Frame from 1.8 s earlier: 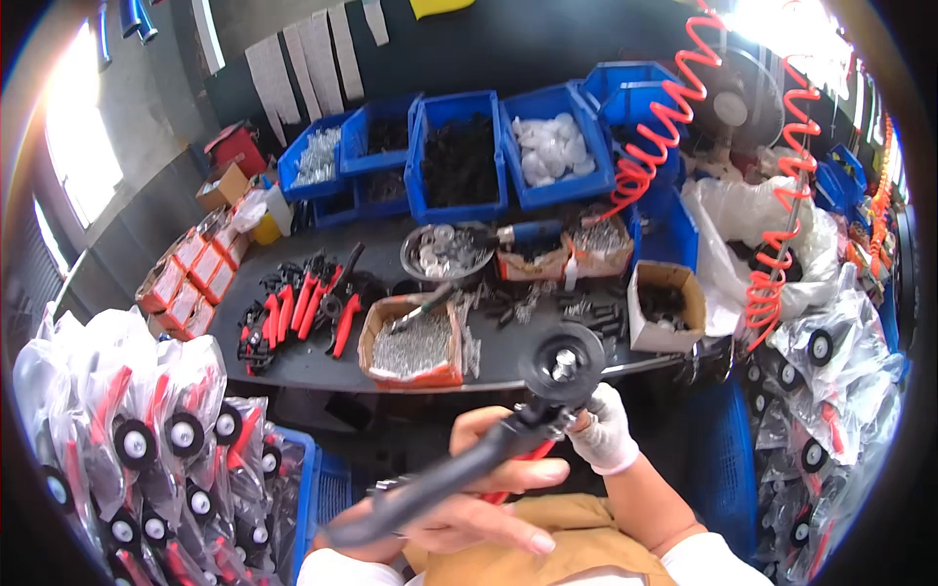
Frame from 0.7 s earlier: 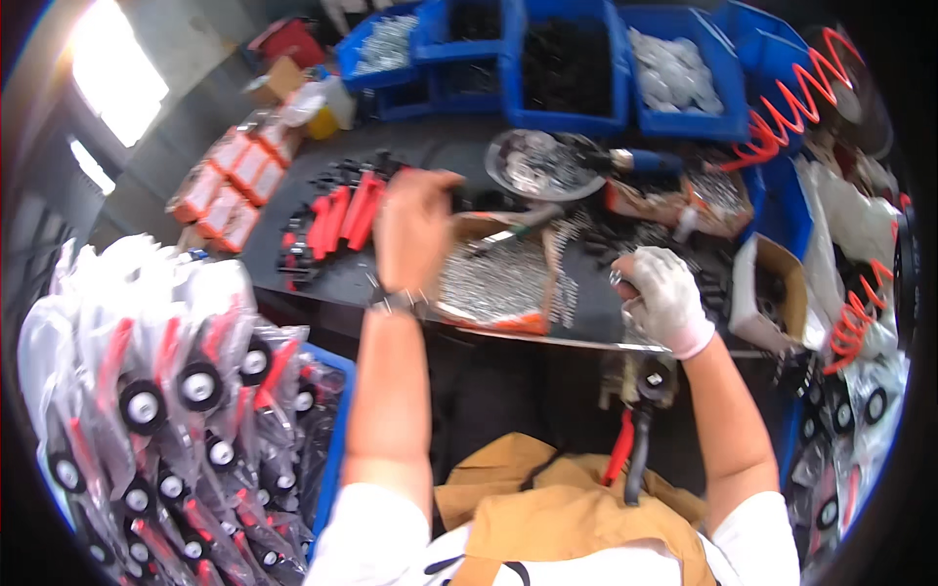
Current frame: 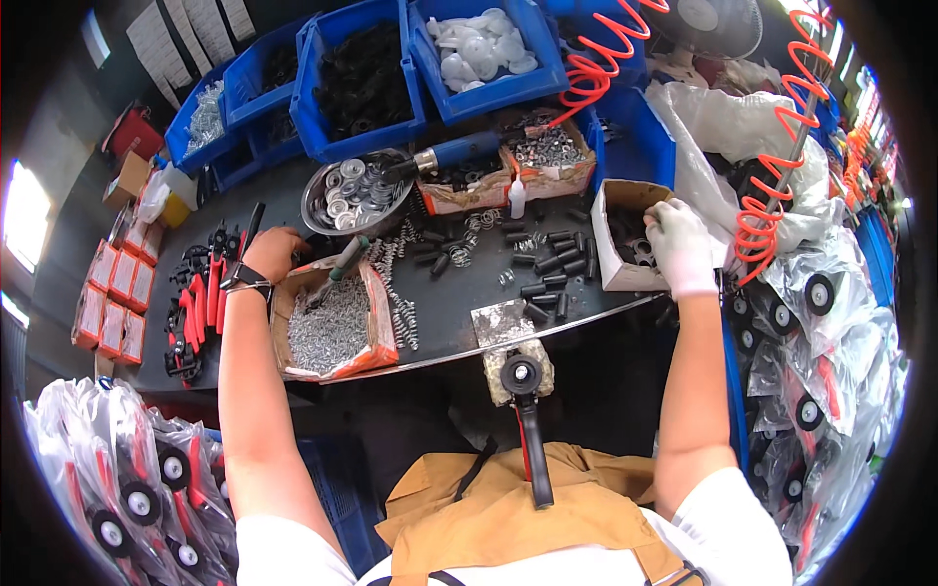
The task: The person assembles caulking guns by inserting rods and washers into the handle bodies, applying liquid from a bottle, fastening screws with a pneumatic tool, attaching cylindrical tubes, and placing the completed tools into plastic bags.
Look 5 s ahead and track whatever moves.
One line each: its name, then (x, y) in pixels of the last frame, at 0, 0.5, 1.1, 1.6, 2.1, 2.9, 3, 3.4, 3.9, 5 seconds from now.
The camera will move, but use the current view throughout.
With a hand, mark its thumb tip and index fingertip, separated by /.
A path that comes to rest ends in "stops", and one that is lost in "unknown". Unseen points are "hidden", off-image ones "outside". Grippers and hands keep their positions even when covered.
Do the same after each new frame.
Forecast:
black ribbed barrel cap: (311, 249) (311, 249) (318, 239) (293, 234) (530, 377) (521, 367) stops
black threaded plug: hidden hidden hidden hidden hidden hidden hidden (316, 113) (510, 386) (513, 400)
small white glue bottle: (517, 196) (517, 196) (517, 196) (517, 196) (517, 196) (526, 186) (532, 189) (550, 253) (543, 354) (543, 383)
left hand: (293, 263)/(306, 252) (289, 250)/(303, 251) (311, 241)/(313, 233) (284, 222)/(285, 211) (514, 355)/(521, 335) (366, 122)/(373, 114) (367, 124)/(374, 111) (328, 108)/(325, 99) (518, 413)/(496, 358) (522, 425)/(493, 375)
right hand: (650, 219)/(658, 217) (578, 320)/(582, 321) (526, 406)/(533, 348) (532, 396)/(532, 347) (550, 282)/(563, 253) (522, 199)/(542, 185) (527, 203)/(545, 185) (550, 274)/(560, 243) (561, 340)/(554, 328) (571, 379)/(565, 377)

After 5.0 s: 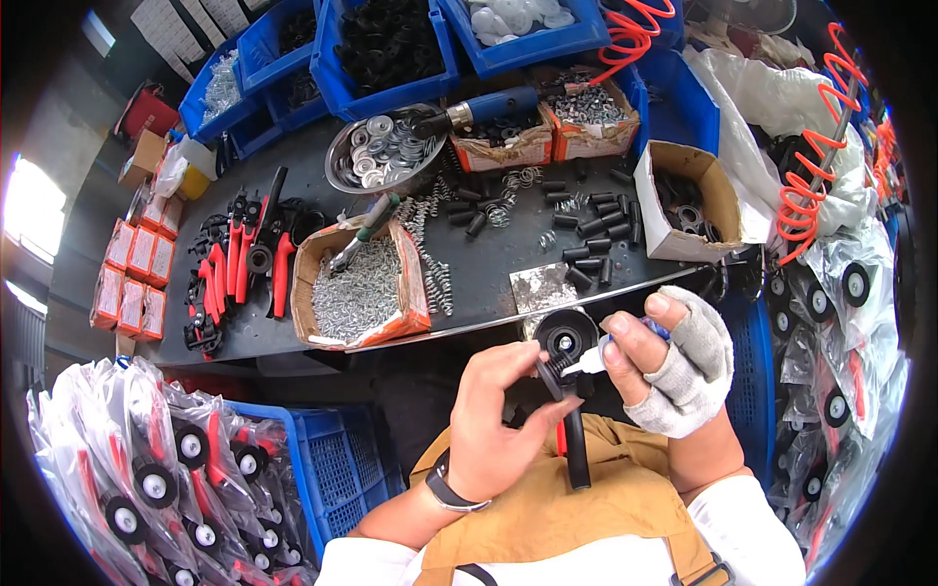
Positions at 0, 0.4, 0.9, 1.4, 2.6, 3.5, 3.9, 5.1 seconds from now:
black threaded plug: (554, 375) (548, 370) (543, 362) hidden (580, 335) hidden hidden (584, 337)
small white glue bottle: (592, 359) (592, 359) (582, 204) (553, 146) (558, 156) stops
blue pneumatic ratchet wrench: (487, 107) (487, 107) (487, 107) (487, 107) (664, 355) (673, 358) (672, 347) (654, 357)
left hand: (561, 402)/(534, 348) (552, 396)/(537, 345) (545, 385)/(528, 338) (567, 357)/(570, 308) (601, 367)/(560, 318) (616, 363)/(550, 331) (613, 363)/(550, 334) (622, 358)/(557, 320)
right hand: (620, 355)/(615, 354) (616, 356)/(613, 355) (574, 232)/(585, 198) (546, 148)/(572, 124) (647, 396)/(654, 336) (657, 395)/(665, 342) (655, 376)/(660, 335) (619, 387)/(651, 340)

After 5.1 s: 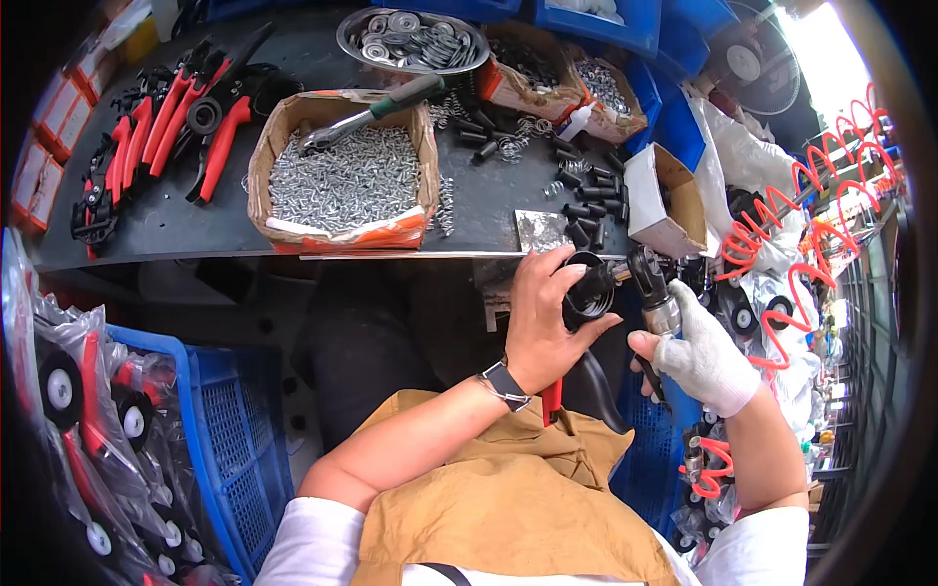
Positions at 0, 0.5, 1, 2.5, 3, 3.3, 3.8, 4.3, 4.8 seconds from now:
caulking gun body with red and black handles: (586, 363) (563, 371) (552, 372) (556, 368) (559, 366) (564, 367) (599, 344) stops
black ribbed barrel cap: (588, 287) (582, 288) (570, 297) (567, 283) (572, 283) (578, 285) (573, 293) stops
blue pneumatic ratchet wrench: (663, 316) (654, 296) (624, 257) (546, 47) stops
left hand: (609, 320)/(581, 265) (587, 327)/(574, 255) (595, 320)/(588, 248) (585, 297)/(573, 276) (591, 299)/(582, 262) (596, 303)/(586, 274) outside (569, 7)/(570, 7) outside
right hand: (634, 340)/(649, 305) (649, 327)/(633, 278) (648, 287)/(656, 239) (574, 298)/(575, 290) (594, 113)/(596, 105) (629, 97)/(631, 93) (601, 300)/(603, 288) (606, 311)/(604, 292) (606, 290)/(605, 279)

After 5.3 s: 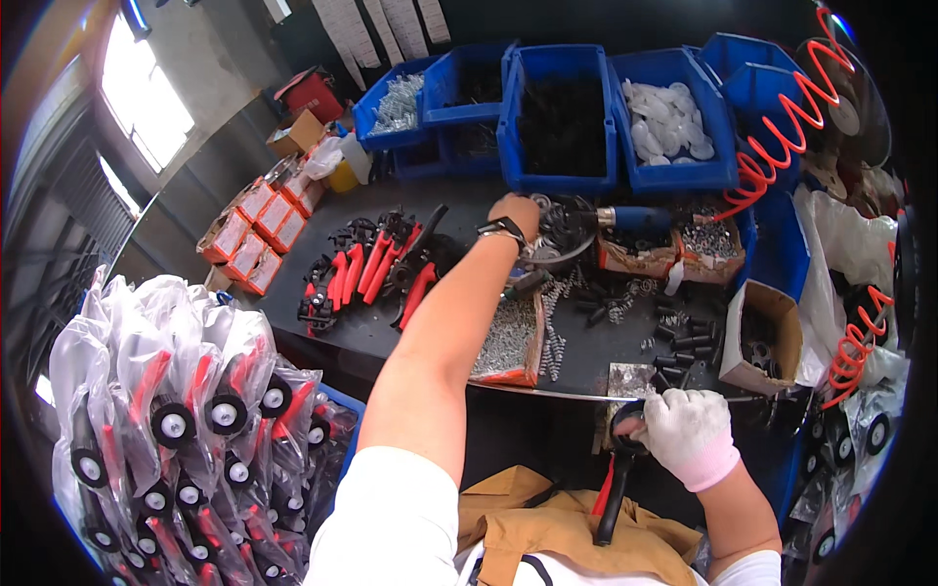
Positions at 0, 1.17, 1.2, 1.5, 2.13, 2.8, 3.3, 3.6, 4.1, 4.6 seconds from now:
caulking gun body with red and black handles: (619, 469) (619, 469) (619, 469) (619, 469) (619, 469) (619, 469) (613, 474) (616, 473) (612, 471) (604, 485)
white plastic plunger disc: hidden hidden hidden hidden (608, 406) (654, 420) (630, 417) (634, 416) stops
round metal washer: hidden (507, 205) (510, 205) (512, 200) (635, 421) hidden hidden hidden hidden hidden
left hand: (526, 222)/(526, 214) (511, 217)/(504, 209) (512, 219)/(505, 213) (515, 201)/(507, 200) (634, 408)/(617, 409) (658, 440)/(670, 402) (641, 451)/(617, 371) (643, 445)/(620, 370) (629, 428)/(608, 357) (650, 437)/(632, 374)
right hand: (634, 424)/(663, 419) (651, 416)/(652, 407) (649, 417)/(651, 407) (660, 412)/(661, 409) (688, 230)/(692, 233) (703, 240)/(702, 234) (648, 444)/(645, 415) (648, 449)/(646, 418) (659, 453)/(645, 428) (641, 415)/(652, 386)

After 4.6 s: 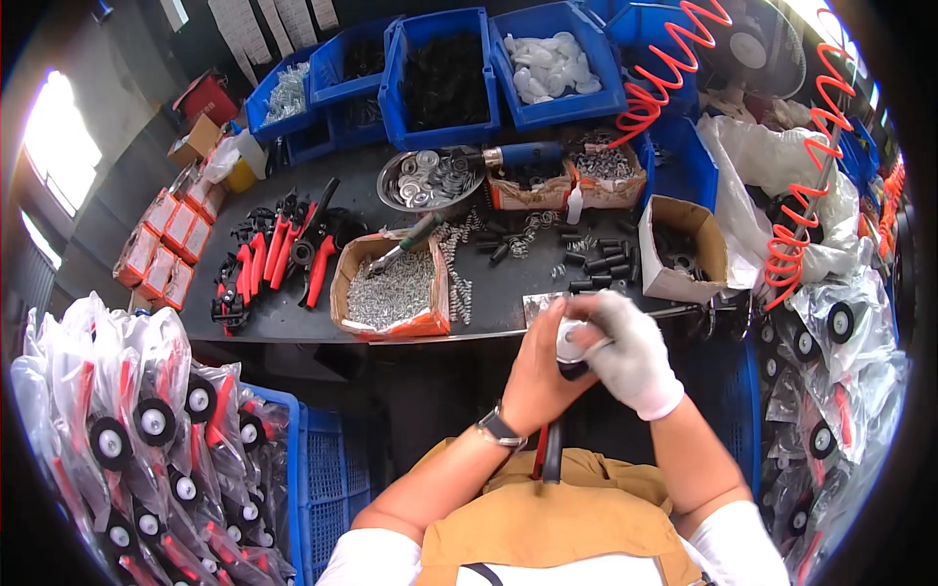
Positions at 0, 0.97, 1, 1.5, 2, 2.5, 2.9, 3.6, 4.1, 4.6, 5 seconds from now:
caulking gun body with red and black handles: (554, 422) (380, 199) (364, 196) (434, 275) (491, 335) (611, 320) (692, 412) (603, 393) (597, 392) (691, 414) (634, 398)
black ribbed barrel cap: (573, 363) (377, 124) (361, 121) (355, 222) (409, 303) (552, 268) (674, 359) (565, 374) (574, 355) (663, 395) (587, 399)
white plastic plunger disc: (572, 338) (361, 98) (346, 99) (200, 65) (156, 183) (338, 34) (534, 86) (627, 256) (679, 214) (526, 119) (269, 137)
hooked steel plunger rod: hidden (533, 319) (524, 312) (514, 304) (375, 281) (542, 218) (662, 280) (606, 431) (594, 449) (653, 334) (489, 321)
black plastic housing cover: hidden hidden hidden hidden hidden (862, 204) (753, 397) (564, 426) (556, 436) (680, 447) (618, 414)
black plastic housing cover: hidden hidden hidden hidden hidden hidden hidden hidden hidden (718, 437) (662, 416)
left hand: (593, 367)/(555, 299) (443, 257)/(383, 219) (432, 250)/(375, 214) (461, 333)/(418, 301) (514, 378)/(506, 382) (591, 384)/(582, 384) (653, 449)/(638, 449) (564, 414)/(566, 373) (559, 424)/(564, 367) (602, 430)/(648, 410) (604, 440)/(603, 385)
right hand: (575, 340)/(579, 307) (676, 454)/(623, 457) (672, 462)/(623, 454) (611, 409)/(597, 404) (807, 210)/(810, 211) (832, 233)/(854, 216) (685, 423)/(717, 429) (665, 479)/(664, 473) (630, 518)/(627, 515) (655, 447)/(672, 420) (634, 408)/(645, 389)

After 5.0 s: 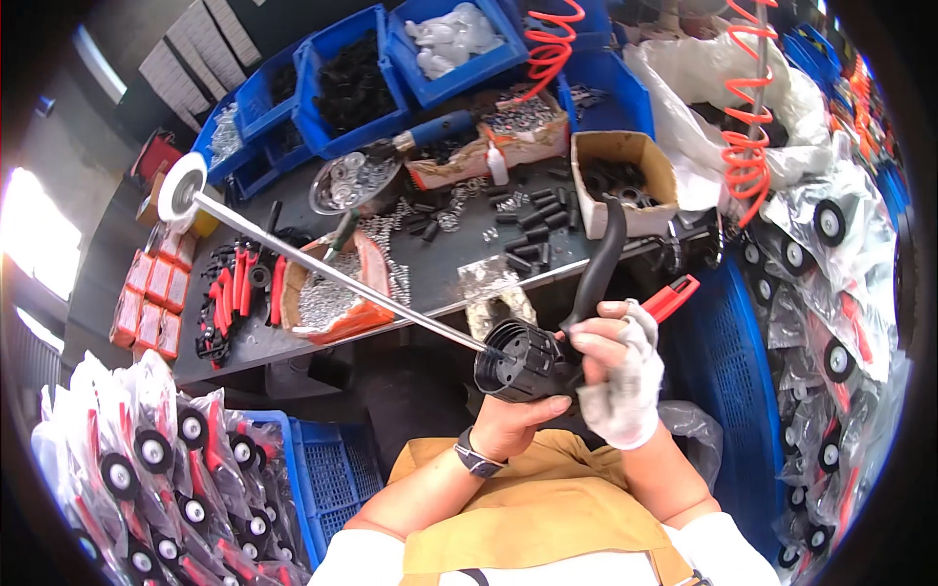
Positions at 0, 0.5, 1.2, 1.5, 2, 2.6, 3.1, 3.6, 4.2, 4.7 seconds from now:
caulking gun body with red and black handles: (569, 352) (493, 318) stops
black ribbed barrel cap: (513, 360) (457, 273) stops
white plastic plunger disc: (183, 189) (405, 113) stops
hooked steel plunger rod: (381, 299) (447, 247) stops
black plastic housing cover: (551, 372) (467, 341) (448, 331) stops
black plastic housing cover: (575, 366) (483, 330) (468, 325) stops
black pneumatic screwdriver: hidden hidden (729, 266) (740, 369) (698, 345) (566, 384) (517, 396) (478, 267) (488, 270) (503, 381)
small silver screws: hidden hidden (339, 257) (328, 257) (332, 250) (487, 371) (484, 388) (386, 313) (407, 302) (486, 375)
left hand: (563, 403)/(552, 344) (480, 296)/(480, 338) (343, 270)/(344, 267) (317, 255)/(324, 252) (314, 242)/(321, 244) (466, 357)/(482, 373) (461, 373)/(487, 389) (436, 335)/(436, 352) (461, 329)/(468, 322) (459, 368)/(474, 362)
right hand: (583, 363)/(579, 339) (722, 297)/(741, 278) (724, 309)/(734, 288) (721, 369)/(739, 345) (690, 358)/(707, 239) (537, 418)/(612, 264) (487, 449)/(586, 240) (422, 269)/(503, 129) (443, 273)/(527, 139) (480, 435)/(561, 240)

